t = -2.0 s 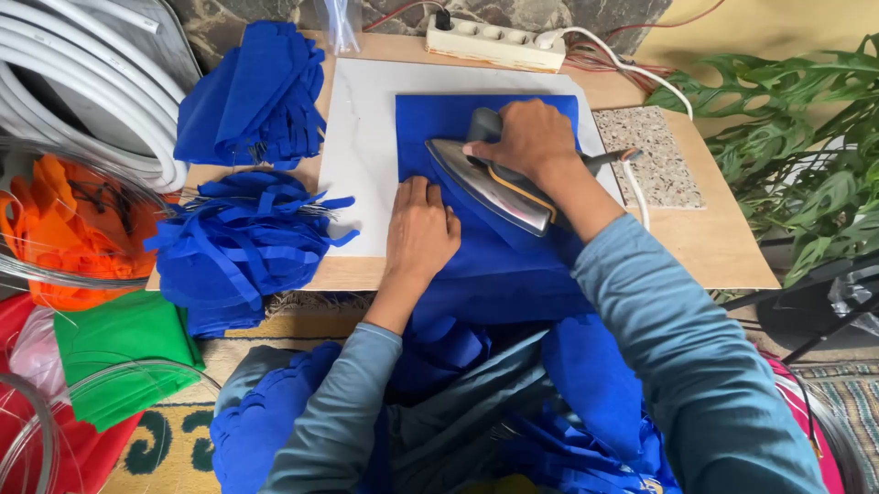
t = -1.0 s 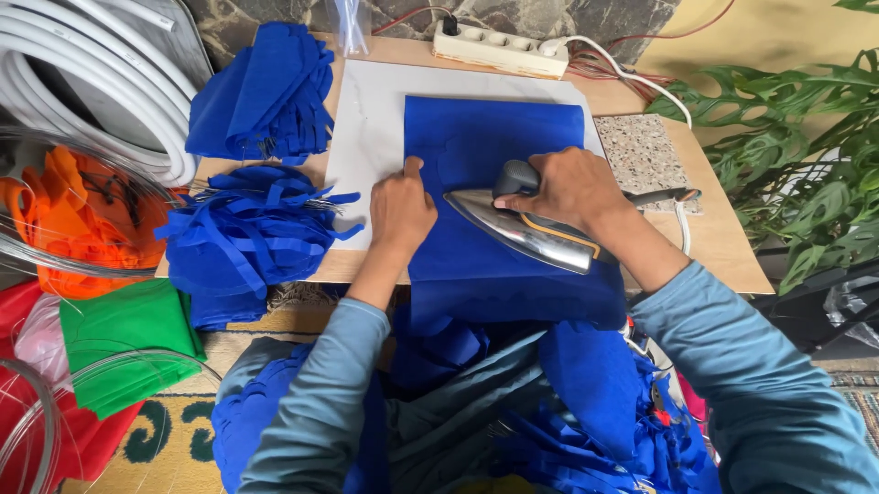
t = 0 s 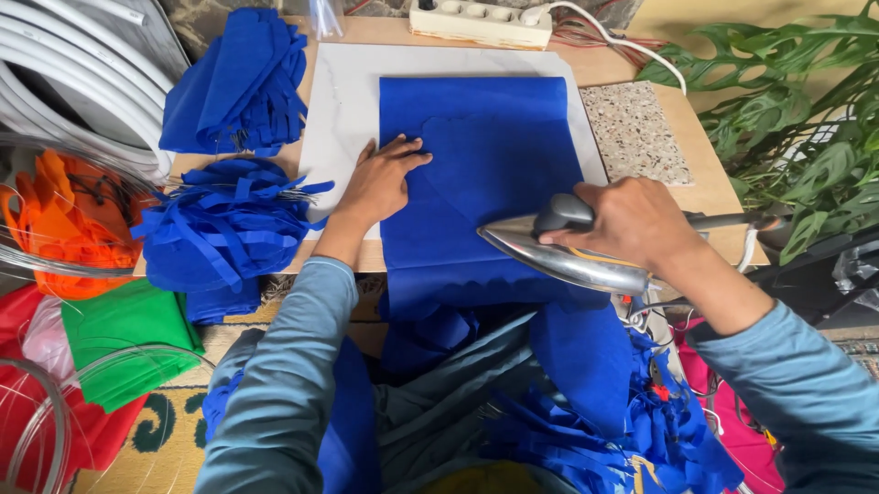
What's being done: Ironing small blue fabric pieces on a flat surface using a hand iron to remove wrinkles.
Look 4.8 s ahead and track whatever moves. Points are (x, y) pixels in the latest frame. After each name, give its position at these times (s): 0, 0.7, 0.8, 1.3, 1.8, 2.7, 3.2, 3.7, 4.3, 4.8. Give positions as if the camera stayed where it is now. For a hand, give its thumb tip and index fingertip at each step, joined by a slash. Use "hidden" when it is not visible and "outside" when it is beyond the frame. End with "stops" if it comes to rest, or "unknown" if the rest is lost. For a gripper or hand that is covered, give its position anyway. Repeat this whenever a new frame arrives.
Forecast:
grey and silver clothes iron: (570, 247) (715, 240) (721, 240) (757, 241) (731, 208) (479, 169) (505, 197) (475, 184) (521, 202) (487, 155)
blue scalloped fabric petal: (483, 178) (483, 178) (493, 172) (604, 61) (499, 164) (426, 181) stops
left hand: (395, 179)/(429, 160) (504, 229)/(512, 211) (520, 212)/(519, 207) outside/(559, 14) (426, 131)/(432, 143) (400, 183)/(397, 169) (396, 186)/(403, 168) (390, 187)/(390, 150) (422, 189)/(427, 176) (427, 192)/(434, 173)
right hand: (552, 239)/(586, 215) (703, 216)/(747, 192) (706, 214)/(753, 199) (742, 210)/(796, 190) (715, 175)/(770, 159) (449, 144)/(493, 124) (480, 174)/(524, 159) (451, 158)/(492, 141) (501, 179)/(546, 164) (464, 124)/(504, 109)

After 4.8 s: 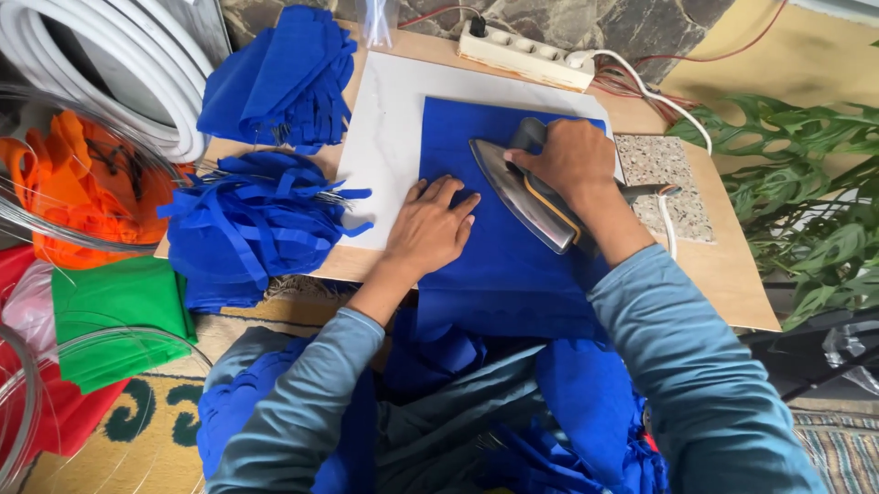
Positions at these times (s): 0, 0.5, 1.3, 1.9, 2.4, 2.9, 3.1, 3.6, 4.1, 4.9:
grey and silver clothes iron: (532, 189) (573, 201) (594, 197) (539, 210) (533, 229) (517, 226) (526, 241) (565, 280) (635, 306) (789, 189)
left hand: (468, 217)/(476, 198) (469, 219)/(478, 199) (472, 216)/(480, 196) (467, 217)/(468, 193) (439, 209)/(445, 166) (439, 215)/(444, 162) (437, 217)/(444, 163) (435, 214)/(450, 173) (440, 211)/(457, 181) (447, 220)/(466, 192)
right hand: (515, 156)/(555, 148) (557, 168)/(609, 166) (577, 159)/(629, 163) (521, 178)/(562, 173) (517, 203)/(558, 193) (499, 198)/(539, 185) (508, 215)/(546, 199) (560, 247)/(591, 226) (638, 258)/(664, 230) (835, 184)/(834, 184)

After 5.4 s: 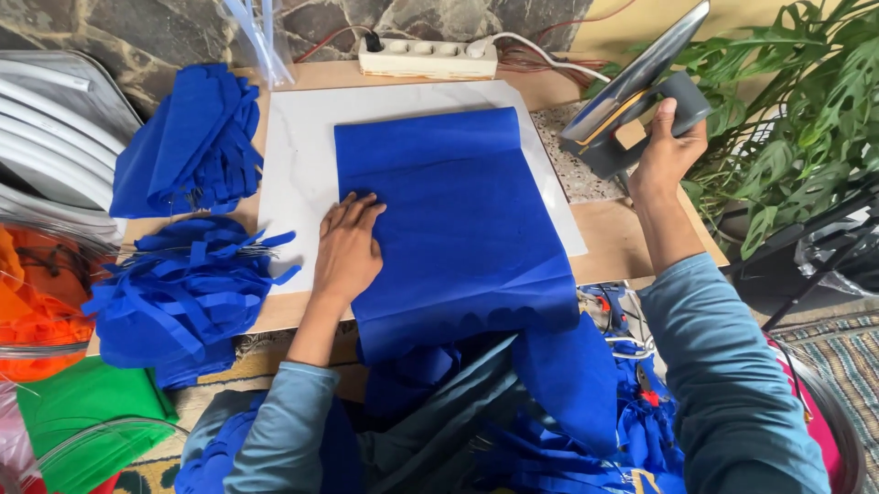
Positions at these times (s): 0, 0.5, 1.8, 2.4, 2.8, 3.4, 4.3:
grey and silver clothes iron: (632, 107) (638, 107) (608, 148) stops
blue scalloped fabric petal: (446, 209) (446, 209) (517, 227) (561, 339) (694, 352) (616, 394) (599, 378)
left hand: (366, 241)/(383, 208) (392, 204)/(389, 167) (502, 207)/(504, 206) (525, 349)/(517, 337) (632, 398)/(630, 399) (618, 430)/(609, 450) (580, 379)/(581, 412)
right hand: (670, 94)/(666, 108) (675, 112)/(712, 100) (544, 367)/(491, 297) (619, 344)/(620, 337) (750, 374)/(765, 346) (638, 359)/(649, 348) (612, 337)/(620, 313)

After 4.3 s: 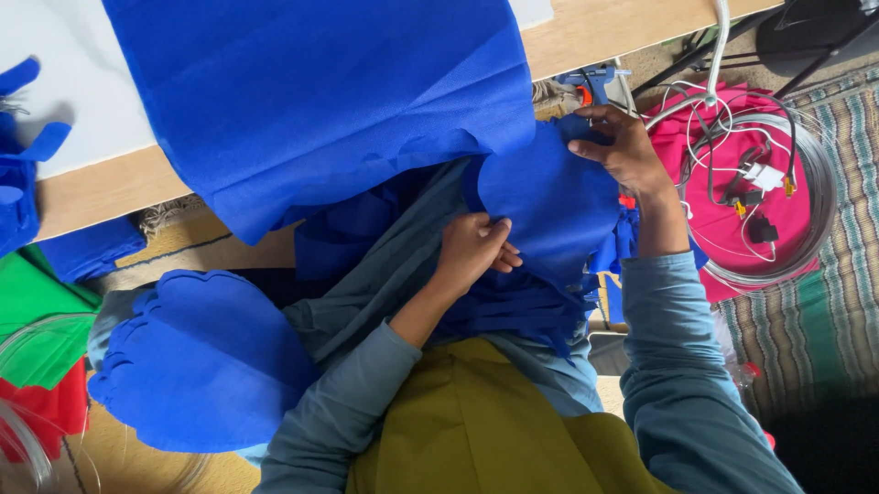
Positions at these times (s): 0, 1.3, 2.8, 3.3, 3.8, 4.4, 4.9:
blue scalloped fabric petal: (549, 203) (507, 233) stops
blue scalloped fabric petal: (203, 364) (203, 364) (190, 392) (191, 437) outside outside outside
left hand: (511, 219)/(514, 258) (404, 310)/(397, 294) (67, 443)/(31, 445) outside outside outside outside
right hand: (566, 149)/(579, 113) (560, 228)/(607, 170) (517, 232)/(535, 175) (509, 237)/(533, 174) (521, 245)/(552, 180) (686, 38)/outside outside

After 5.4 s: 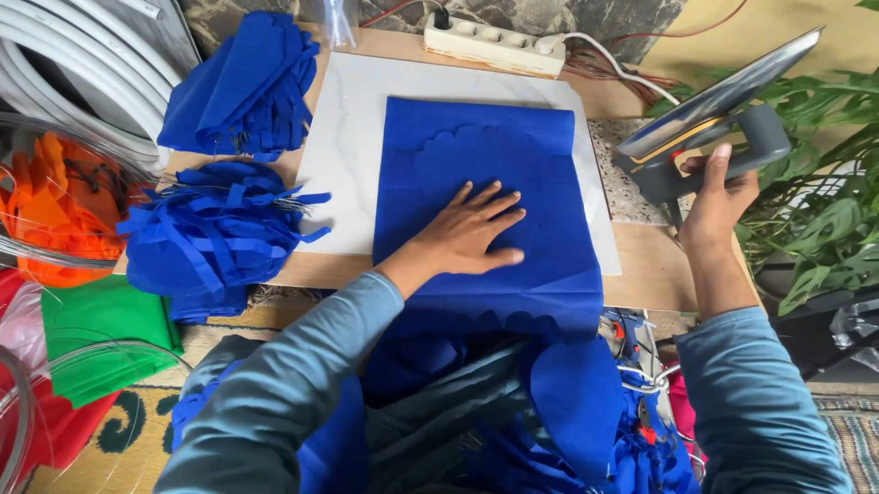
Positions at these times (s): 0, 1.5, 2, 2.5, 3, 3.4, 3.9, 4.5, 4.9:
grey and silver clothes iron: (707, 126) (707, 126) (703, 134) (682, 122) (494, 196) (480, 161) (513, 192) (543, 168) (515, 175)
left hand: (520, 257)/(521, 212) (524, 243)/(528, 208) (516, 232)/(517, 204) (439, 227)/(442, 205) (437, 224)/(443, 210) (435, 224)/(439, 211) (430, 222)/(441, 203) (434, 220)/(439, 197) (436, 222)/(433, 199)
right hand: (724, 148)/(714, 156) (645, 273)/(642, 263) (706, 166)/(723, 160) (702, 76)/(741, 68) (479, 164)/(513, 151) (467, 127)/(499, 112) (497, 169)/(537, 152) (529, 142)/(566, 128) (502, 144)/(542, 134)

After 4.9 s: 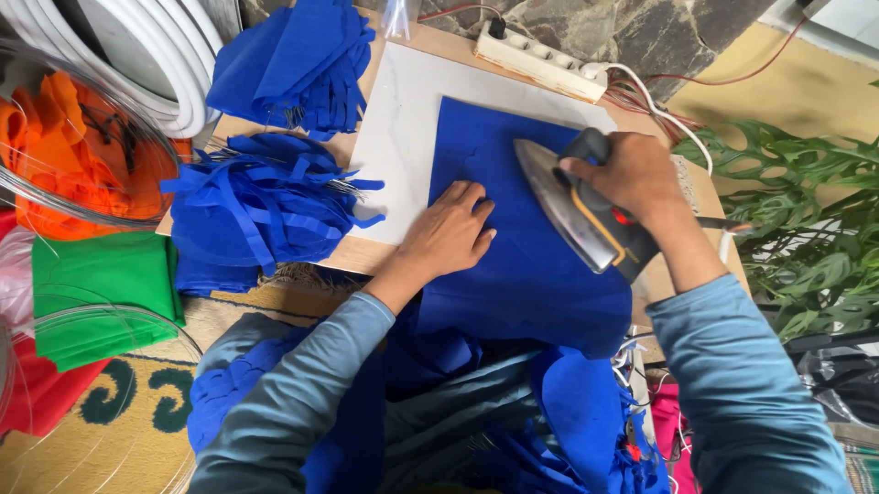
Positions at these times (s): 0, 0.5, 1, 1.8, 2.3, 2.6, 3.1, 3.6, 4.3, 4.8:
grey and silver clothes iron: (581, 202) (524, 186) (550, 228) (541, 233) (570, 267) (601, 252) (533, 219) (533, 211) (555, 205) (569, 209)
left hand: (490, 232)/(486, 207) (482, 226)/(478, 205) (471, 205)/(479, 189) (440, 196)/(454, 155) (444, 201)/(465, 181) (453, 194)/(458, 175) (451, 204)/(459, 197) (453, 208)/(465, 201) (449, 207)/(469, 198) (500, 204)/(483, 169)
right hand: (569, 167)/(605, 164) (508, 150)/(541, 143) (531, 197)/(561, 189) (521, 209)/(549, 200) (552, 249)/(580, 239) (576, 224)/(609, 223) (515, 189)/(546, 180) (515, 185)/(551, 175) (540, 175)/(574, 172) (548, 175)/(583, 174)

